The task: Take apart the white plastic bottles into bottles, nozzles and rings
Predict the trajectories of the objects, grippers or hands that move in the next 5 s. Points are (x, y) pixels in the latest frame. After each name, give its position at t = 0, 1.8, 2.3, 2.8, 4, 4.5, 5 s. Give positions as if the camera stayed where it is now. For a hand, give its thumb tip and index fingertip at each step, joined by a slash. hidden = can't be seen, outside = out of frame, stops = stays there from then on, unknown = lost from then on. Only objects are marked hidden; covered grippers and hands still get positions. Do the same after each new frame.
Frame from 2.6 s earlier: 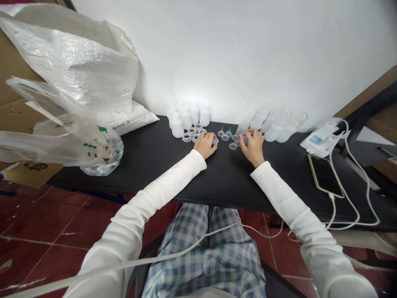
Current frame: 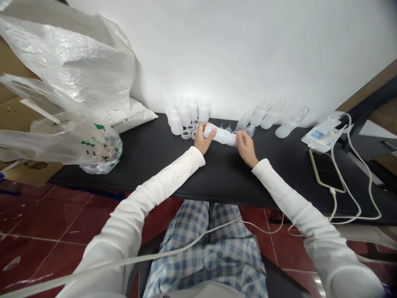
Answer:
white plastic bottle: (216, 134) (214, 134) (205, 123) hidden (214, 113) (212, 110) (210, 113)
clear bottle cap: (239, 141) (239, 135) (261, 123) (267, 126) (261, 132) (259, 132) (241, 138)
translucent screw ring: (232, 140) (231, 134) (254, 122) (259, 127) (252, 133) (251, 134) (233, 138)
left hand: (216, 126)/(210, 126) (208, 123)/(209, 129) (194, 115)/(199, 123) unknown
right hand: (237, 132)/(238, 141) (237, 138)/(232, 141) (252, 128)/(257, 127) (265, 123)/(265, 119) (256, 129)/(256, 129) (254, 130)/(254, 129) (236, 134)/(240, 134)

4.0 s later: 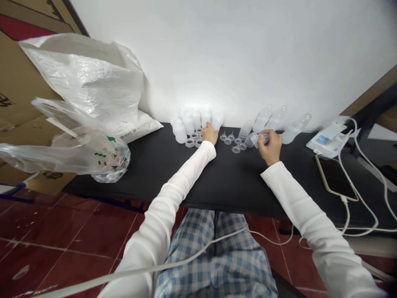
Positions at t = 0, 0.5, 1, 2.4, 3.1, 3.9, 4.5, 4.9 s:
clear bottle cap: (264, 139) (262, 139) (244, 145) (240, 146) (242, 146) (265, 132) (257, 134) (257, 134)
translucent screw ring: (256, 140) (254, 141) (236, 145) (231, 143) (232, 145) (218, 146) (220, 147) (221, 147)
left hand: (217, 131)/(213, 125) (219, 127)/(213, 123) (238, 148)/(234, 151) (227, 137)/(226, 146) (231, 146)/(226, 151) (217, 137)/(213, 144) (218, 140)/(214, 146) (218, 140)/(214, 146)
right hand: (259, 136)/(259, 135) (257, 137)/(257, 136) (239, 141)/(243, 141) (232, 148)/(234, 142) (233, 143)/(239, 146) (255, 134)/(264, 124) (253, 137)/(258, 129) (251, 137)/(255, 131)

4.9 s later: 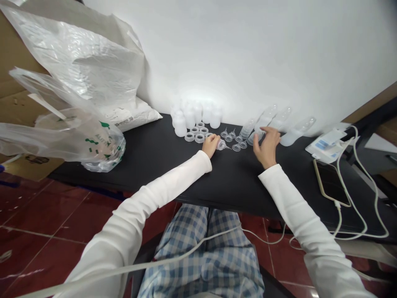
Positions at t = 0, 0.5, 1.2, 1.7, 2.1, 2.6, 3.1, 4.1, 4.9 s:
translucent screw ring: (221, 144) (229, 144) (228, 145) (223, 146) (219, 140) (218, 138) (220, 141) (223, 140) (224, 144)
clear pointed nozzle: (227, 147) (234, 147) (232, 147) (228, 148) (228, 147) (227, 149) (227, 149) (243, 147) (251, 149)
left hand: (219, 136)/(215, 143) (231, 139)/(226, 144) (230, 139)/(228, 142) (224, 134)/(223, 143) (216, 127)/(218, 138) (215, 131)/(214, 135) (217, 133)/(216, 137) (221, 136)/(220, 137) (226, 148)/(226, 141)
right hand: (253, 136)/(257, 130) (231, 151)/(233, 146) (229, 150)/(233, 148) (229, 153)/(228, 152) (230, 151)/(226, 146) (233, 148)/(228, 140) (234, 145)/(231, 140) (246, 146)/(244, 144) (253, 141)/(252, 140)

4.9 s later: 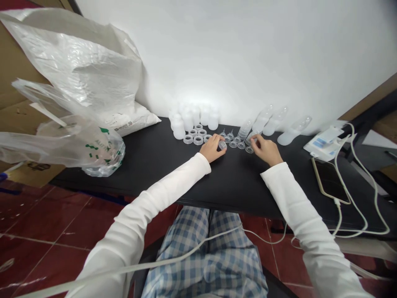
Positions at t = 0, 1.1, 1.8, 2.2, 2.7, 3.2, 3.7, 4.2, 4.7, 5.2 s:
white plastic bottle: (288, 137) (289, 133) (304, 125) (238, 139) (226, 138) (221, 139) stops
clear bottle cap: (306, 122) (304, 121) (331, 119) (261, 131) (251, 143) (245, 149) (244, 147) (243, 149) (243, 145) (244, 144)
translucent screw ring: (222, 145) hidden hidden (211, 133) hidden hidden hidden hidden hidden hidden
translucent screw ring: (299, 128) (298, 126) (320, 122) (252, 134) (243, 142) (236, 146) (236, 145) (235, 146) (235, 143) (236, 142)
left hand: (225, 149)/(224, 142) (213, 133)/(211, 132) (225, 141)/(228, 134) (231, 148)/(233, 133) (221, 136)/(219, 125) (214, 128)/(215, 130) (213, 127)/(215, 129) (212, 128)/(214, 132) (211, 125)/(211, 130) (209, 126)/(213, 131)
right hand: (251, 141)/(250, 141) (279, 136)/(293, 134) (272, 130)/(291, 118) (234, 142)/(242, 130) (247, 134)/(243, 139) (236, 142)/(239, 139) (232, 147)/(235, 138) (234, 149)/(230, 141) (233, 146)/(235, 136) (242, 146)/(234, 144)

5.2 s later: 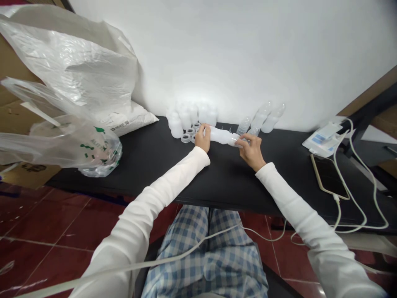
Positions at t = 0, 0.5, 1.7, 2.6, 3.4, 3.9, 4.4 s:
white plastic bottle: (218, 135) hidden (225, 107) (233, 121) (232, 118) (222, 115) (221, 114)
clear bottle cap: (243, 142) (248, 141) (250, 138) (253, 137) (253, 136) (251, 136) (250, 136)
translucent screw ring: (234, 139) (242, 137) (244, 132) stops
right hand: (240, 144)/(233, 142) (245, 141)/(242, 139) (242, 139)/(250, 130) (245, 138)/(253, 130) (246, 137)/(253, 129) (244, 139)/(251, 130) (242, 139)/(249, 130)

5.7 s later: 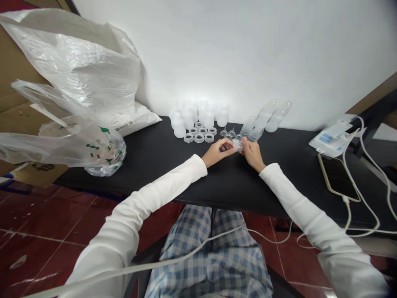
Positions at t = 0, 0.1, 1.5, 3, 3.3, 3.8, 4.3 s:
translucent screw ring: (237, 145) (238, 144) (231, 141) (234, 144) (233, 142) (230, 141) (228, 144)
left hand: (235, 149)/(233, 149) (235, 151)/(234, 149) (225, 134)/(221, 143) (233, 143)/(229, 147) (233, 139)/(226, 145) (228, 137)/(223, 144) (225, 139)/(221, 144)
right hand: (243, 137)/(241, 154) (245, 135)/(241, 153) (229, 146)/(230, 145) (239, 137)/(237, 152) (232, 141)/(235, 151) (228, 147)/(231, 139) (236, 148)/(227, 143)

